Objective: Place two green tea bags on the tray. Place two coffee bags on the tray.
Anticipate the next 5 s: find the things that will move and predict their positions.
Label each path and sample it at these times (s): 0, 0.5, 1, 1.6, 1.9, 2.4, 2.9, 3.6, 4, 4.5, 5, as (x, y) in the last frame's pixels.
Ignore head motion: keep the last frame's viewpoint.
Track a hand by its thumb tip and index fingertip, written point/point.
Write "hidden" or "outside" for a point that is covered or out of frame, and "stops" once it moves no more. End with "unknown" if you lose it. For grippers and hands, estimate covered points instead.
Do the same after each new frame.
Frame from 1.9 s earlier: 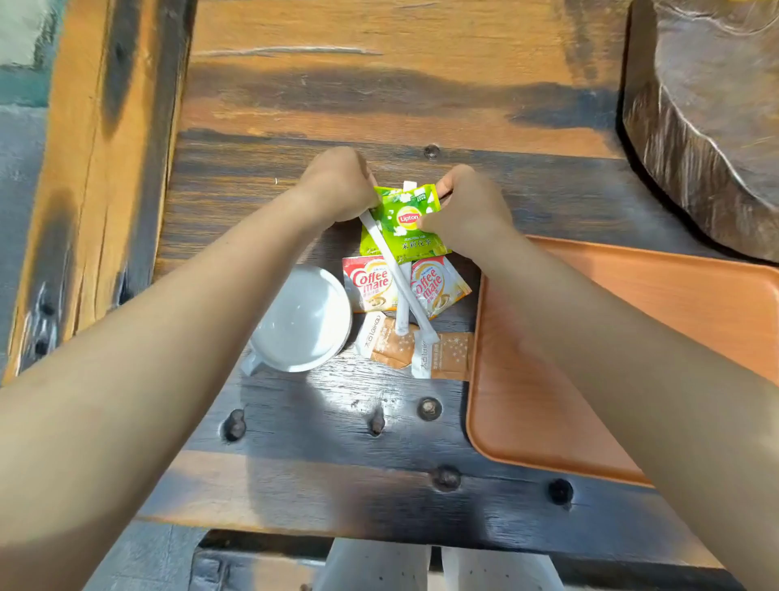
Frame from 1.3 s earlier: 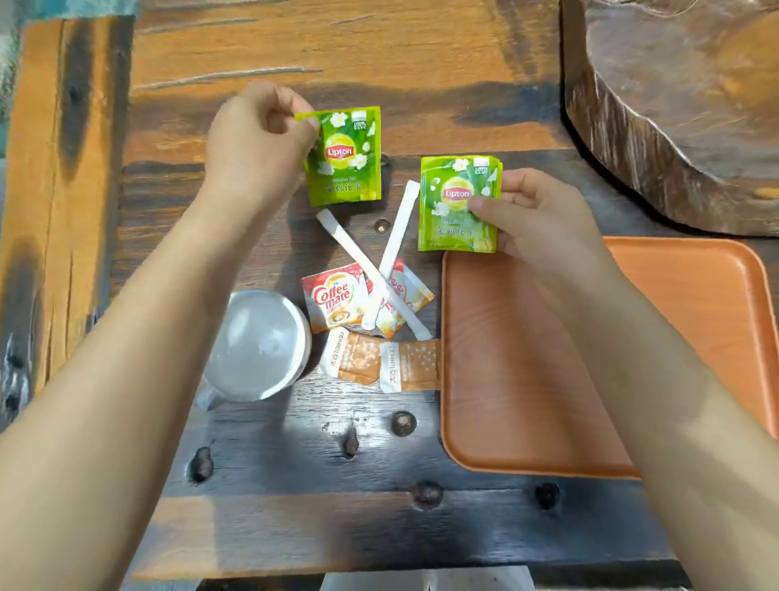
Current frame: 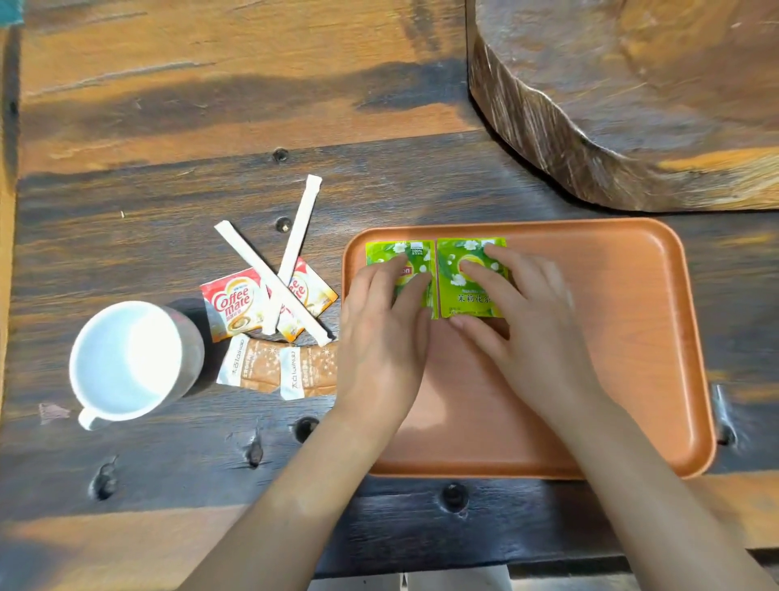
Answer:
green Lipton tea bag: (471, 277) (467, 268) (438, 275) (464, 275) stops
red and white Coffee-mate packet: (235, 305) (235, 305) (237, 302) (239, 300) (236, 289) (212, 256) (264, 277) (408, 359) (417, 367) (421, 364) (418, 357)
red and white Coffee-mate packet: (301, 297) (301, 297) (301, 297) (289, 298) (284, 294) (285, 253) (363, 258) (503, 365) (479, 374) (470, 376) (473, 359)
white paper-wrapped straw: (273, 283) (273, 283) (273, 283) (273, 283) (266, 251) (264, 227) stops
white paper-wrapped straw: (292, 253) (292, 253) (292, 253) (292, 253) (272, 221) (246, 211) stops
left hand: (421, 305)/(421, 277) (427, 298)/(425, 267) (271, 242)/(274, 217) (237, 316)/(217, 273) (238, 291)/(227, 265) (209, 254)/(203, 247) (266, 279)/(246, 258) (393, 345)/(402, 316) (406, 368)/(396, 338) (418, 392)/(412, 362) (415, 386)/(411, 354)
right hand: (452, 316)/(463, 265) (450, 302)/(458, 256) (388, 275)/(396, 262) (297, 284)/(301, 256) (283, 274)/(298, 248) (275, 234)/(277, 238) (370, 236)/(357, 247) (516, 355)/(515, 351) (488, 363)/(493, 354) (456, 393)/(463, 358) (460, 373)/(468, 339)

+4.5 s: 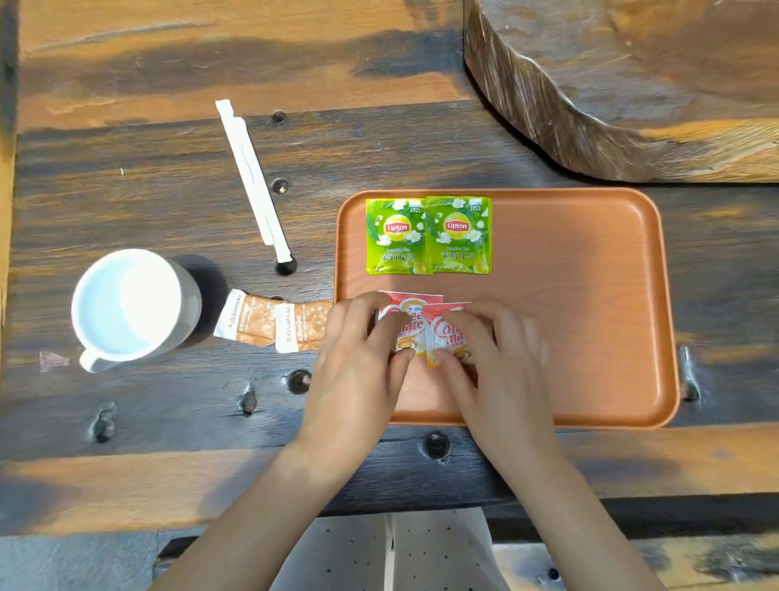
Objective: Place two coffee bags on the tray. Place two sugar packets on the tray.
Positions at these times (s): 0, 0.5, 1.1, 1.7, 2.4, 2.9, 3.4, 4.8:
red and white Coffee-mate packet: (455, 333) (459, 318) (458, 318) (468, 318) stops
brown sugar packet: (247, 318) (247, 318) (247, 318) (243, 316) (245, 323) (421, 367) (425, 402) (411, 385)
brown sugar packet: (303, 325) (303, 325) (303, 325) (298, 322) (332, 307) (495, 423) (473, 449) (452, 388)
left hand: (405, 347)/(401, 319) (403, 343)/(400, 313) (378, 330)/(373, 302) (236, 321)/(223, 326) (229, 348)/(223, 327) (393, 394)/(399, 367) (377, 414)/(393, 388) (399, 404)/(411, 379)
right hand: (442, 348)/(449, 317) (446, 329)/(455, 300) (436, 326)/(448, 292) (328, 327)/(315, 310) (345, 297)/(324, 288) (475, 356)/(479, 376) (442, 396)/(466, 432) (466, 392)/(460, 368)

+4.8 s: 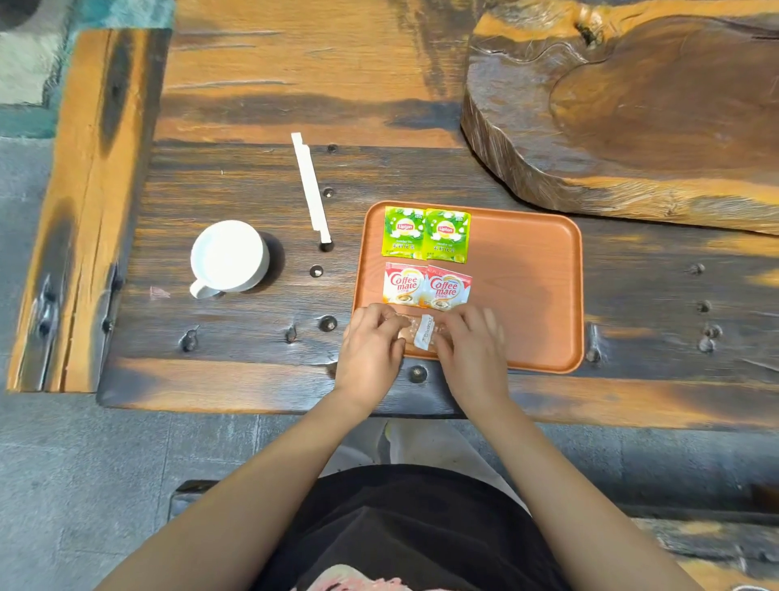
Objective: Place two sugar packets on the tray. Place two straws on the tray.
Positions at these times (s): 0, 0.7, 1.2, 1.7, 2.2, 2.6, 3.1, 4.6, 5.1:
white paper-wrapped straw: (316, 195) (316, 195) (316, 195) (309, 187) (310, 189) (371, 175) (471, 230) (541, 280) (552, 283)
white paper-wrapped straw: (306, 182) (306, 182) (306, 182) (300, 169) (313, 175) (381, 159) (525, 229) (578, 274) (598, 274)
left hand: (395, 340)/(405, 326) (392, 339)/(401, 323) (318, 209)/(316, 197) (306, 188)/(295, 180) (320, 194)/(315, 193) (388, 201)/(390, 183) (471, 249)/(471, 240) (504, 293)/(509, 269) (503, 298)/(507, 273)
right hand: (441, 336)/(438, 320) (442, 343)/(430, 325) (432, 218)/(425, 213) (394, 176)/(409, 141) (397, 183)/(409, 142) (390, 173)/(386, 180) (509, 245)/(514, 248) (542, 303)/(537, 281) (547, 298)/(540, 280)

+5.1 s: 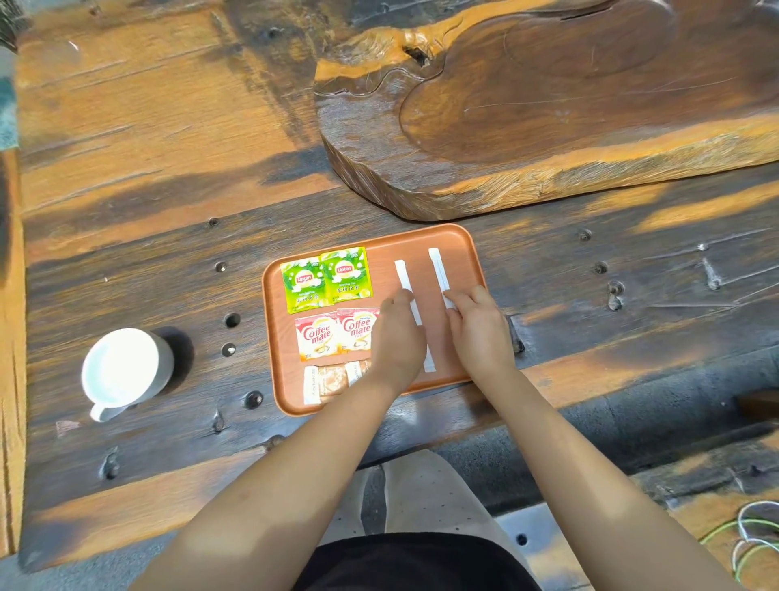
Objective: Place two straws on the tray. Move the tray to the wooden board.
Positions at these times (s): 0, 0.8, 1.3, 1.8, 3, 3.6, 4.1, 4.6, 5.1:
white paper-wrapped straw: (415, 316) (600, 74) stops
white paper-wrapped straw: (447, 299) (635, 60) stops
left hand: (415, 322)/(413, 295) (265, 358)/(272, 347) (244, 348)/(251, 333) (235, 293)/(232, 283) (443, 135)/(456, 111) (462, 120)/(478, 103) (463, 122)/(460, 114) (465, 124)/(471, 104) (463, 116)/(462, 104)
right hand: (457, 308)/(448, 291) (489, 303)/(487, 297) (482, 302)/(482, 294) (501, 267)/(500, 260) (689, 69)/(683, 68) (686, 51)/(673, 55) (681, 48)/(667, 54) (676, 48)/(666, 52) (670, 50)/(663, 50)

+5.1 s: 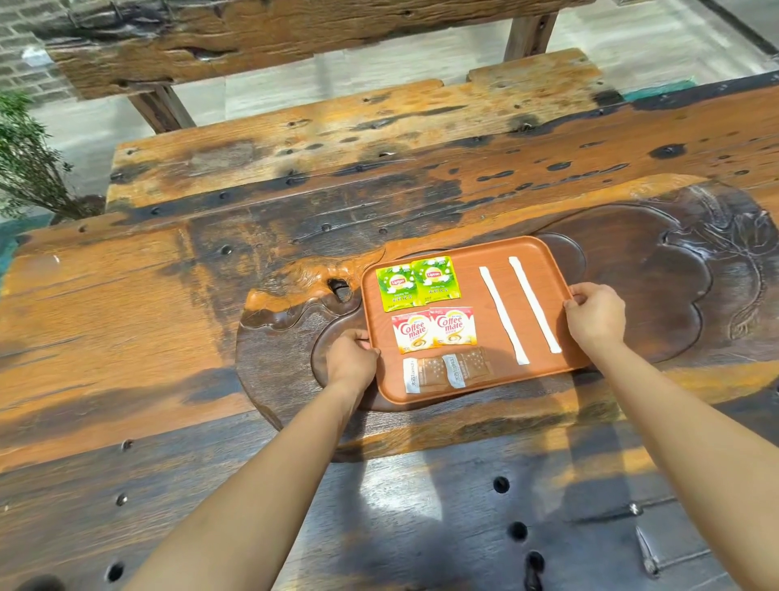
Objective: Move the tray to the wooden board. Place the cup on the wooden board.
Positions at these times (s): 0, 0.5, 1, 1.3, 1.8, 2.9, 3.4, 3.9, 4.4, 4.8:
white cup: outside outside outside outside outside outside (141, 523) (264, 436) (332, 366) (338, 353)
left hand: (375, 350)/(374, 339) (377, 357)/(375, 346) (357, 378)/(355, 367) (275, 457)/(278, 441) outside outside (100, 583)/outside (217, 479)/(222, 497) (288, 391)/(290, 407) (296, 374)/(299, 390)
right hand: (573, 298)/(570, 291) (574, 303)/(572, 292) (558, 310)/(558, 291) (401, 372)/(392, 365) (200, 553)/(198, 508) (176, 583)/(185, 519) (276, 549)/(269, 503) (344, 534)/(347, 487) stops

